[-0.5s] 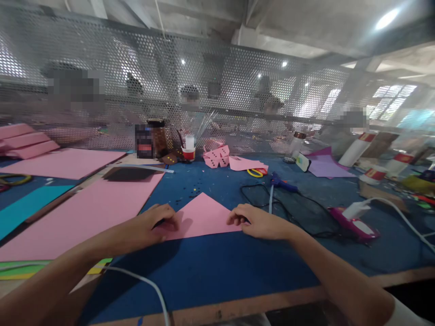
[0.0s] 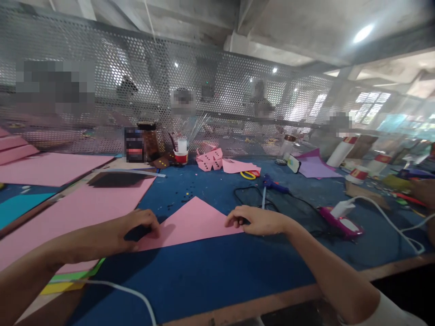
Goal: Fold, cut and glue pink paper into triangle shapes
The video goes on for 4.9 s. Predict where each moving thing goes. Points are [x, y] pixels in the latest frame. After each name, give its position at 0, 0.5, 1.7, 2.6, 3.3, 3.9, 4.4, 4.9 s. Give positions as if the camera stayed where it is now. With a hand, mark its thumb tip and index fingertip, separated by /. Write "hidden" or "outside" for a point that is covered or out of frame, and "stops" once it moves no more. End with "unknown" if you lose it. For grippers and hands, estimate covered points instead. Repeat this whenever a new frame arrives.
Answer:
pink paper square with a diagonal crease: [195, 224] [195, 224] [201, 202] [182, 218] [181, 212] [182, 210] [182, 209] [181, 198]
scissors with yellow and red handles: [249, 175] [249, 175] [249, 175] [249, 175] [249, 175] [245, 168] [255, 157] [242, 179]
right hand: [248, 228]/[227, 228] [238, 218]/[226, 215] [228, 200]/[228, 200] [242, 168]/[243, 166] [241, 167]/[242, 163] [243, 165]/[245, 161] [251, 156]/[252, 153] [236, 186]/[239, 188]

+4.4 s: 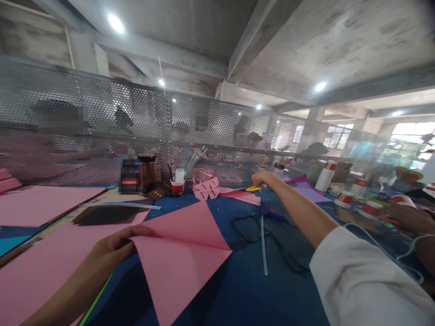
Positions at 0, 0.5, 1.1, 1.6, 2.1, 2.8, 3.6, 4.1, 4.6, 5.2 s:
pink paper square with a diagonal crease: [181, 248] [181, 235] [187, 238] [187, 225] [153, 258] [187, 250] [196, 240] [190, 247] [162, 229] [145, 216]
scissors with yellow and red handles: [251, 188] [246, 215] [241, 223] [255, 217] [254, 227] [252, 226] [254, 218] [253, 220] [237, 238] [239, 255]
left hand: [148, 237]/[150, 232] [142, 232]/[148, 228] [147, 233]/[151, 223] [152, 216]/[140, 188] [154, 203]/[144, 180] [158, 208]/[158, 197] [173, 226]/[176, 227] [172, 226]/[177, 222] [146, 208]/[149, 199] [124, 200]/[125, 195]
right hand: [247, 185]/[248, 182] [236, 218]/[239, 220] [227, 234]/[234, 227] [236, 217]/[241, 219] [235, 222]/[235, 231] [231, 236]/[233, 230] [233, 225]/[240, 220] [232, 227]/[239, 223] [229, 252]/[229, 255] [238, 263]/[240, 286]

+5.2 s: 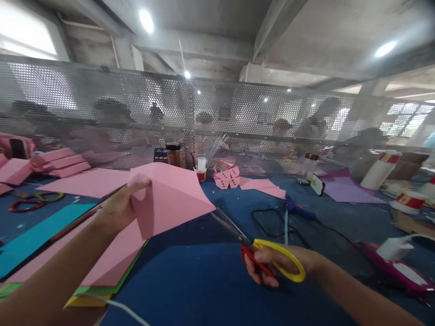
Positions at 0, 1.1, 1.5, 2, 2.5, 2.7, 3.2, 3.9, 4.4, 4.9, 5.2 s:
pink paper square with a diagonal crease: [170, 197] [172, 205] [171, 205] [171, 206] [170, 205] [170, 205] [167, 211] stops
left hand: [152, 181]/[154, 177] [160, 187]/[161, 184] [159, 187]/[159, 186] [160, 186]/[160, 186] [159, 186]/[158, 185] [160, 186]/[159, 184] [163, 186]/[146, 168] [162, 186]/[148, 170] unknown
right hand: [256, 255]/[258, 278] [250, 267]/[255, 279] [249, 268]/[255, 277] [249, 270]/[259, 275] [250, 270]/[259, 276] [249, 267]/[256, 275] [251, 265]/[256, 277] stops

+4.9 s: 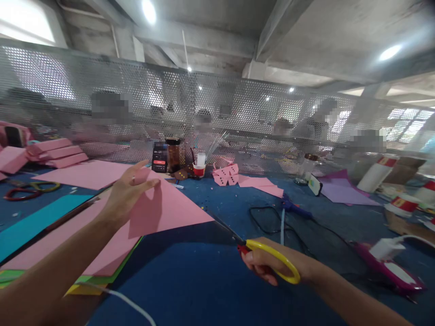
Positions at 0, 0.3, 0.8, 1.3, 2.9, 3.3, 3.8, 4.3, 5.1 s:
pink paper square with a diagonal crease: [166, 205] [166, 204] [165, 205] [166, 204] [166, 205] [165, 205] [163, 203] [160, 201] [182, 249]
scissors with yellow and red handles: [252, 247] [252, 247] [252, 247] [253, 246] [253, 248] [252, 248] [282, 224] [259, 186] [265, 195]
right hand: [246, 259]/[258, 275] [246, 258]/[258, 274] [246, 258]/[260, 276] [246, 254]/[260, 276] [245, 256]/[265, 277] [245, 257]/[259, 278] [270, 230]/[280, 232] [258, 183]/[262, 180] [225, 209]/[213, 221]

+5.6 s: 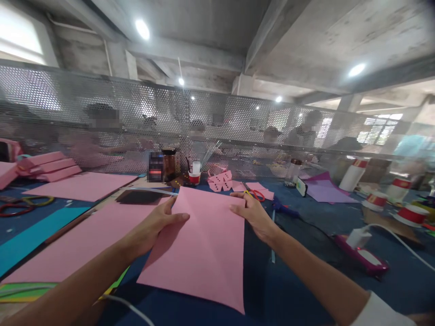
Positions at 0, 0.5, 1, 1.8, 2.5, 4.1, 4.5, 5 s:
pink paper square with a diagonal crease: [200, 246] [210, 222] [213, 227] [213, 241] [213, 247] [218, 259] [213, 255] [202, 228]
left hand: [191, 214]/[196, 194] [194, 222]/[197, 206] [190, 216]/[184, 198] [195, 225]/[201, 221] [197, 225]/[197, 227] [182, 200]/[194, 230] [198, 223]/[196, 238] [181, 219]/[180, 221]
right hand: [230, 206]/[231, 195] [240, 198]/[241, 193] [244, 207]/[245, 208] [244, 205]/[244, 207] [243, 208]/[243, 208] [233, 214]/[232, 213] [225, 212]/[225, 211] [264, 193]/[241, 208]

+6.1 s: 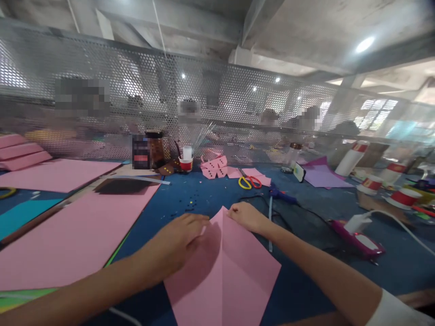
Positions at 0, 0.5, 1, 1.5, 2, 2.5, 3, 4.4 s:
pink paper square with a diagonal crease: [222, 270] [224, 267] [219, 263] [219, 267] [219, 270] [219, 270] [219, 270] [215, 249]
left hand: [202, 237]/[212, 227] [216, 232]/[225, 225] [217, 212]/[219, 207] [219, 212]/[218, 212] [219, 211]/[215, 216] [219, 211]/[216, 216] [221, 211]/[216, 213] [175, 282]/[211, 269]
right hand: [227, 213]/[232, 223] [231, 212]/[236, 222] [222, 207]/[223, 215] [220, 207]/[221, 212] [219, 209]/[219, 213] [218, 209]/[219, 214] [220, 207]/[221, 212] [227, 319]/[216, 277]

